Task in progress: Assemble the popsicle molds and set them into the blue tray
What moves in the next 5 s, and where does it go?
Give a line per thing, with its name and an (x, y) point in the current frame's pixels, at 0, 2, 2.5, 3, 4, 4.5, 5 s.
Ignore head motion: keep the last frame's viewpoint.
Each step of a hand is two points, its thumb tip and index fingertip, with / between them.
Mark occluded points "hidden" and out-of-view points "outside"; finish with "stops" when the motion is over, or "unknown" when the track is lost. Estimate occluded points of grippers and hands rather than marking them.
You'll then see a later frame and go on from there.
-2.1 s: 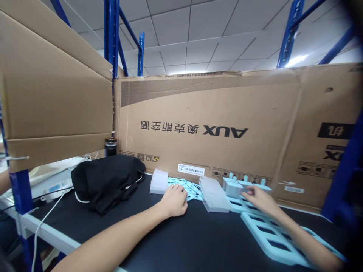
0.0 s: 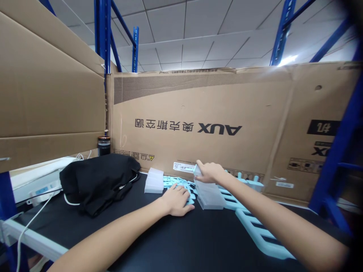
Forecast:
clear popsicle mold with blue stick lid: (255, 187) (255, 187) (254, 185) (253, 184) (238, 171) (187, 171) (179, 174)
left hand: (196, 207)/(189, 198) (190, 205)/(185, 198) (187, 206)/(185, 202) (188, 206)/(185, 200) (186, 204)/(184, 198) (151, 172)/(152, 170) (150, 172)/(151, 171)
right hand: (197, 176)/(199, 166) (249, 185)/(263, 181) unknown

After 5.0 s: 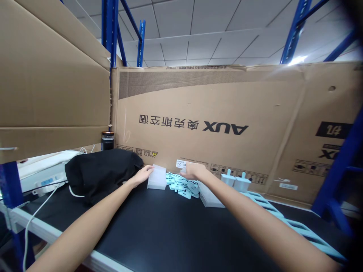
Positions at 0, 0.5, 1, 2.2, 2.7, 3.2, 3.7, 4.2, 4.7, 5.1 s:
clear popsicle mold with blue stick lid: (184, 172) (159, 166) (156, 165) hidden hidden hidden hidden hidden hidden hidden
clear popsicle mold with blue stick lid: hidden hidden hidden (240, 183) (235, 174) (230, 163) (192, 166) (171, 168) (156, 168) hidden
left hand: (153, 169)/(154, 168) (153, 167)/(151, 167) (152, 166)/(149, 167) (152, 169)/(151, 168) (146, 163)/(146, 165) (148, 165)/(148, 166) (153, 169)/(151, 164) (154, 171)/(151, 163) (155, 175)/(154, 163) (155, 175)/(156, 167)
right hand: (181, 174)/(187, 167) (158, 169)/(161, 162) (158, 166)/(159, 162) (233, 186)/(240, 189) unknown

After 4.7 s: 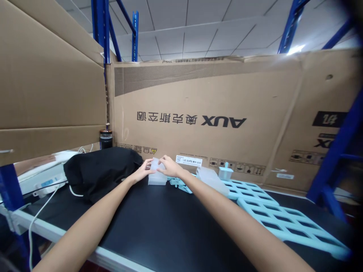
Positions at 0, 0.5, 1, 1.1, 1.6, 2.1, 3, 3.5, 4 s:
clear popsicle mold with blue stick lid: (225, 173) (225, 173) (228, 172) (230, 172) (230, 172) (238, 170) (243, 164) (194, 162) (189, 163)
right hand: (158, 170)/(159, 165) (219, 160)/(223, 157) (218, 172)/(224, 178) (219, 172)/(225, 178) (218, 174)/(228, 178) (221, 171)/(232, 173) (225, 165)/(227, 163) (185, 169)/(188, 159) (179, 167)/(184, 158)

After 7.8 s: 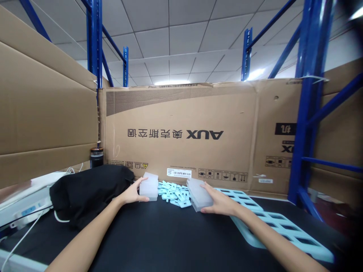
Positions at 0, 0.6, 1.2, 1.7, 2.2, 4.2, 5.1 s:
left hand: (147, 200)/(148, 178) (148, 200)/(148, 178) (150, 200)/(149, 177) (150, 200)/(150, 177) (148, 200)/(150, 182) (148, 203)/(149, 182) (170, 213)/(175, 199)

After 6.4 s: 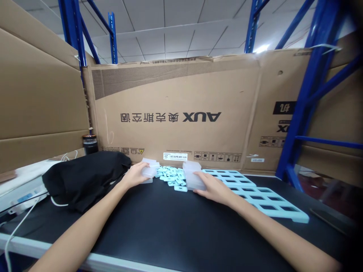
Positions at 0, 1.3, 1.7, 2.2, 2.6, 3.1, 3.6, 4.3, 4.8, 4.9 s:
short stack of clear mold cups: (149, 170) (151, 171) (152, 169) (159, 173) (147, 173) stops
large stack of clear mold cups: (193, 176) (184, 174) (184, 174) (189, 178) (189, 178) (185, 179) (191, 183) (194, 188) stops
left hand: (151, 176)/(151, 168) (156, 175)/(155, 158) (153, 172)/(149, 161) (163, 186)/(163, 167) (189, 217)/(191, 197) (183, 205)/(188, 194) (180, 201)/(184, 193) (179, 200)/(184, 192) (178, 199)/(179, 187) (179, 199)/(179, 186)
right hand: (196, 190)/(195, 174) (166, 196)/(168, 172) (168, 192)/(172, 173) (187, 181)/(191, 162) (185, 177)/(187, 161) (186, 178)/(183, 164) (189, 177)/(190, 167) (194, 178)/(192, 166) (191, 173)/(193, 169) (191, 168)/(194, 166)

